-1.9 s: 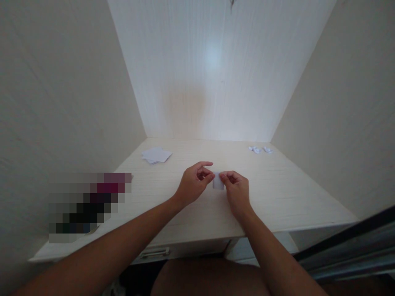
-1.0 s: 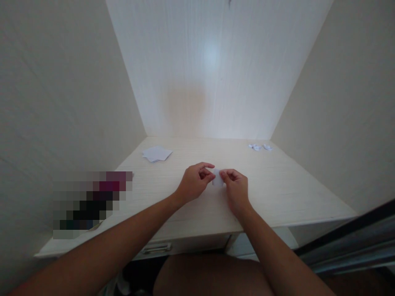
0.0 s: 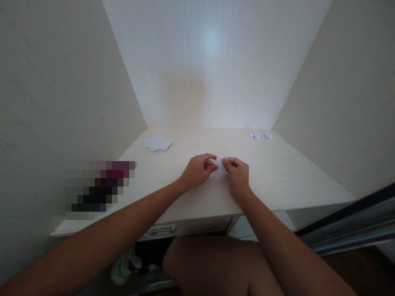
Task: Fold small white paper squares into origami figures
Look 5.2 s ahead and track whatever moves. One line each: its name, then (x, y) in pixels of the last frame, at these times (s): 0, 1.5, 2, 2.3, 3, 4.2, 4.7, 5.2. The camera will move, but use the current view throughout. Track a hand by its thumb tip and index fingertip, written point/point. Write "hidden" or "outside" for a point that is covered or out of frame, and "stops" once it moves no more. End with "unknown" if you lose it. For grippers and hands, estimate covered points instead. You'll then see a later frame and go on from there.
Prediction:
left hand: (217, 168)/(218, 161) (216, 172)/(214, 177) (216, 171)/(212, 176) (216, 173)/(211, 177) (216, 171)/(212, 176) (212, 163)/(210, 171) (214, 164)/(210, 172) (214, 167)/(211, 174)

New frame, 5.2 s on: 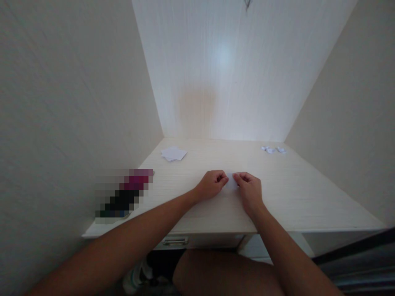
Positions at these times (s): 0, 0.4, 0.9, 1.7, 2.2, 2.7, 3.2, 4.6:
small white paper square: (230, 183) (233, 179) (233, 177) (233, 174) (233, 173) (234, 169) stops
left hand: (228, 179)/(225, 185) (229, 181)/(227, 187) (230, 181)/(228, 187) (237, 182)/(232, 187) (237, 182)/(234, 187) (233, 175)/(233, 182) (233, 178)/(231, 164) (233, 175)/(230, 161)
right hand: (233, 174)/(233, 177) (236, 172)/(235, 174) (238, 171)/(237, 173) (239, 170)/(237, 171) (239, 169)/(237, 171) (241, 171)/(239, 168) (238, 173)/(239, 169) (238, 174)/(236, 167)

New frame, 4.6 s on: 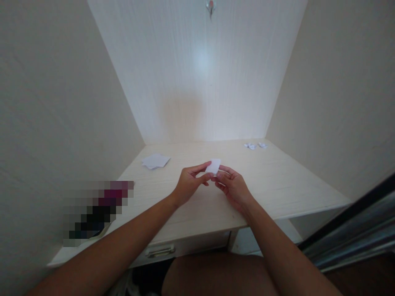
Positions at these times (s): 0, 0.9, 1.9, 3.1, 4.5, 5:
small white paper square: (214, 168) (208, 167) (203, 193) (208, 193) stops
left hand: (213, 175)/(211, 162) (206, 165)/(206, 173) (206, 191)/(206, 183) (200, 194)/(207, 190) (198, 198)/(208, 192) (198, 201)/(209, 193)
right hand: (217, 174)/(216, 167) (207, 183)/(210, 175) (211, 194)/(205, 193) (214, 198)/(211, 197) (212, 198)/(209, 196) (212, 196)/(207, 193)

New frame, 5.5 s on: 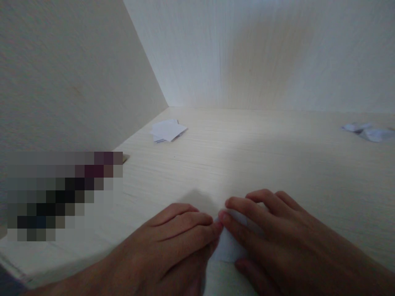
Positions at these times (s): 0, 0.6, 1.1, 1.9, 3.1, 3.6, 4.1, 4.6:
small white paper square: (225, 241) (227, 242) (229, 246) (224, 248) (221, 290) (220, 281) (219, 267) (216, 266)
left hand: (199, 265)/(225, 244) (191, 267)/(231, 248) (217, 295)/(233, 263) outside/(225, 292) outside outside/(230, 293) (184, 287)/outside outside
right hand: (238, 247)/(228, 231) (241, 247)/(220, 218) (245, 249)/(220, 221) (244, 251)/(223, 223) (260, 290)/(229, 263) outside (257, 282)/(226, 275) (258, 289)/(223, 280)

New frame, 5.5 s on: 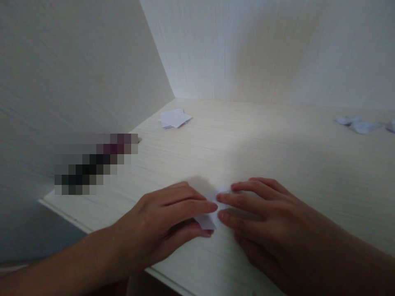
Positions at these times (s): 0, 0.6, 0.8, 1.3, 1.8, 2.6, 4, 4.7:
small white paper square: (214, 210) (218, 205) (219, 206) (222, 209) (220, 208) (216, 209) (223, 211) (222, 213)
left hand: (205, 224)/(218, 214) (211, 225)/(223, 229) (209, 226)/(221, 228) (215, 218)/(220, 218) (206, 222)/(216, 220) (202, 219)/(214, 216) (213, 227)/(216, 225) (221, 227)/(219, 217)
right hand: (240, 229)/(217, 224) (241, 233)/(218, 228) (241, 236)/(224, 235) (241, 239)/(222, 235) (244, 233)/(218, 235) (243, 238)/(228, 241) (247, 236)/(220, 232) (245, 239)/(228, 246)

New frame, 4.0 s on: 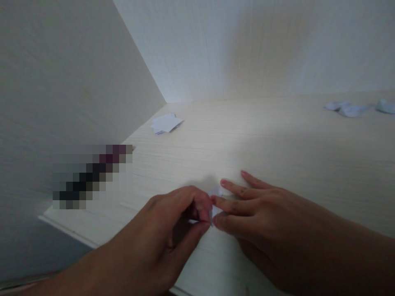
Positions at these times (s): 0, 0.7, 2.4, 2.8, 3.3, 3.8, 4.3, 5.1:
small white paper square: (215, 208) (215, 211) (210, 204) (207, 206) (206, 208) (207, 208) (199, 207) (199, 208)
left hand: (206, 225)/(209, 222) (212, 224)/(211, 215) (197, 208)/(199, 204) (179, 234)/(204, 224) unknown
right hand: (240, 230)/(213, 230) (238, 233)/(222, 243) (228, 232)/(211, 223) (226, 236)/(210, 225) (229, 240)/(208, 228) (232, 247)/(209, 230) (225, 253)/(205, 233) (222, 250)/(202, 224)

